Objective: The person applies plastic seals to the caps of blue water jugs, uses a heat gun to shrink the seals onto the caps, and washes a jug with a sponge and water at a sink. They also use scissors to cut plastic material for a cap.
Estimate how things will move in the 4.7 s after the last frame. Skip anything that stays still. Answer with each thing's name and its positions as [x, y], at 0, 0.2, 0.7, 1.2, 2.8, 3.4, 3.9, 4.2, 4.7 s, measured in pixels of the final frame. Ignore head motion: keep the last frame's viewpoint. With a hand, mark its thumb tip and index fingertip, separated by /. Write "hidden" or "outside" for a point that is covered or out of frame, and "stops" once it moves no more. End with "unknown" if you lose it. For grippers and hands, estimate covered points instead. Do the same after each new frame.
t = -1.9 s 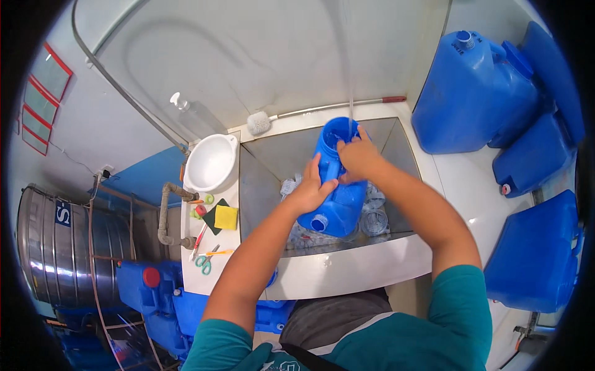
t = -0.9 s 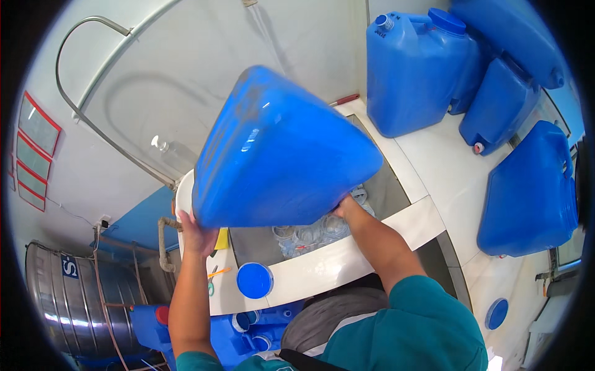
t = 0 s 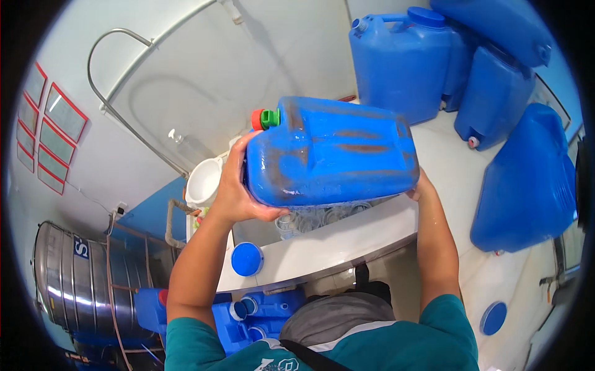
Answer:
blue water jug with red spigot and label: [330, 153] [333, 180] [346, 239] [522, 339] [553, 297] stops
round bright blue jug cap: [246, 259] [246, 259] [246, 259] [246, 259] [246, 259] [306, 130] [288, 94] [333, 116] [498, 349]
left hand: [285, 213]/[261, 134] [275, 273]/[262, 174] [229, 228]/[259, 206] outside [307, 270]/[269, 252] [315, 147]/[286, 119] [274, 78]/[280, 80] [326, 100]/[333, 105] [485, 338]/[493, 320]
right hand: [399, 155]/[388, 159] [406, 169]/[386, 167] [434, 271]/[427, 242] unknown

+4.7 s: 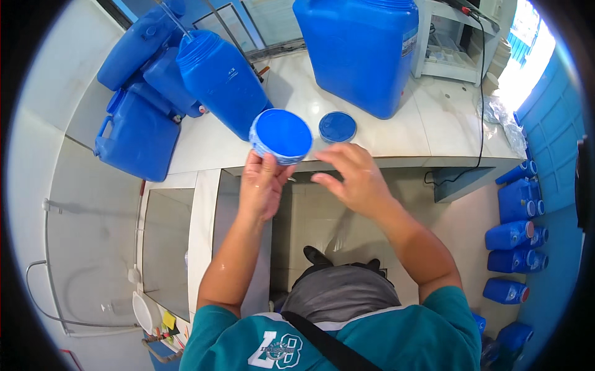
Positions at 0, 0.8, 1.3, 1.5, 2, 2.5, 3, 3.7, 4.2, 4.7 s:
round bright blue jug cap: [281, 135] [324, 136] [183, 182] [157, 211] [139, 255] [138, 276] [184, 370] outside [159, 347] [138, 309]
green-handled scissors: [192, 348] [192, 348] [192, 348] [192, 348] [192, 348] [192, 348] [192, 348] [203, 342] [193, 308] [144, 293]
printed plastic cap seal band: [270, 155] [308, 147] [186, 195] [161, 221] [147, 265] [144, 282] outside outside [154, 342] [144, 311]
left hand: [267, 153]/[270, 140] [325, 152]/[323, 138] [192, 189]/[194, 185] [160, 214]/[164, 209] [144, 255]/[145, 253] [143, 267]/[145, 271] outside outside [159, 355]/[161, 350] [152, 312]/[147, 308]
right hand: [322, 177]/[324, 157] [342, 162]/[351, 157] [208, 184]/[208, 181] [175, 208]/[173, 200] [153, 247]/[150, 243] [149, 264]/[155, 263] [188, 334]/[187, 333] [208, 337]/[205, 337] [191, 305]/[188, 305] [150, 295]/[133, 291]

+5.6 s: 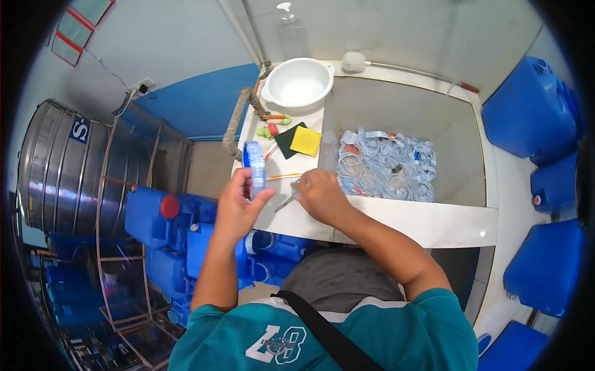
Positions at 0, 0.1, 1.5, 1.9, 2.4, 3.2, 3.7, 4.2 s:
round bright blue jug cap: [254, 167] [265, 161] [408, 100] [466, 119] [452, 356] outside stops
printed plastic cap seal band: [258, 167] [277, 163] hidden hidden hidden hidden hidden hidden
left hand: [273, 191]/[259, 175] [286, 191]/[272, 174] [304, 225]/[294, 196] [281, 218]/[282, 198] [368, 240]/[385, 228] [436, 368]/[447, 361] outside [485, 353]/[480, 364]
right hand: [300, 195]/[298, 183] [292, 172]/[294, 166] [422, 97]/[427, 95] [463, 116]/[463, 113] [451, 369]/[452, 366] outside outside outside

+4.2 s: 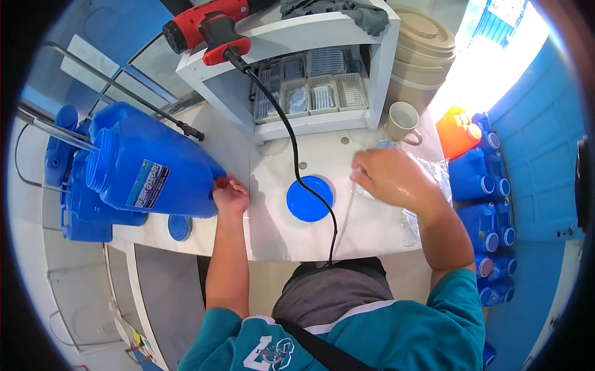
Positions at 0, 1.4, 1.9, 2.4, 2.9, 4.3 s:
small plastic spigot seal: hidden [251, 199] [209, 207] [224, 195] [220, 188] [225, 186]
red and black heat gun: [206, 25] [206, 25] [206, 25] [209, 18] outside [270, 145]
left hand: [212, 180]/[226, 178] [249, 198]/[247, 185] [207, 205]/[214, 200] [228, 193]/[227, 197] [228, 182]/[222, 189] [239, 186]/[222, 190]
right hand: [358, 175]/[363, 170] [268, 187]/[275, 183] [197, 176]/[205, 138] [204, 33]/[234, 22] outside [294, 170]/[290, 166]

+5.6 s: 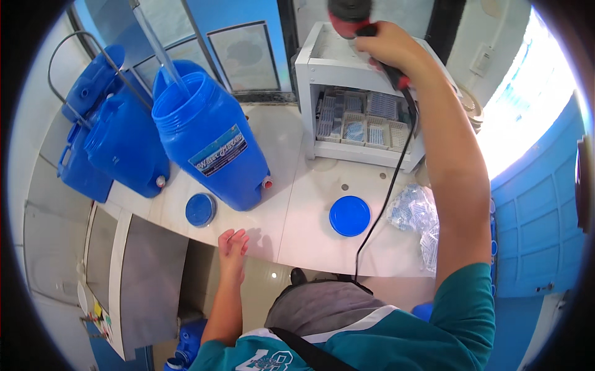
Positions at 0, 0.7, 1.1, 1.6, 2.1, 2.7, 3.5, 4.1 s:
red and black heat gun: [358, 20] [343, 32] stops
clear plastic bag of seals: [411, 209] [411, 209] [411, 209] [411, 209] [407, 204] [350, 184] [385, 194] [381, 197]
left hand: [239, 238]/[232, 230] [209, 262]/[205, 253] [221, 259]/[220, 245] [234, 268]/[232, 253] [248, 275]/[245, 259] [247, 280]/[242, 265] [257, 272]/[253, 255] [297, 261]/[299, 242]
right hand: [359, 47]/[361, 45] [395, 45]/[403, 39] [371, 218]/[375, 210] [376, 215]/[393, 190] [403, 218]/[401, 211] [355, 174]/[354, 173] [394, 198]/[391, 191] [376, 216]/[374, 212]

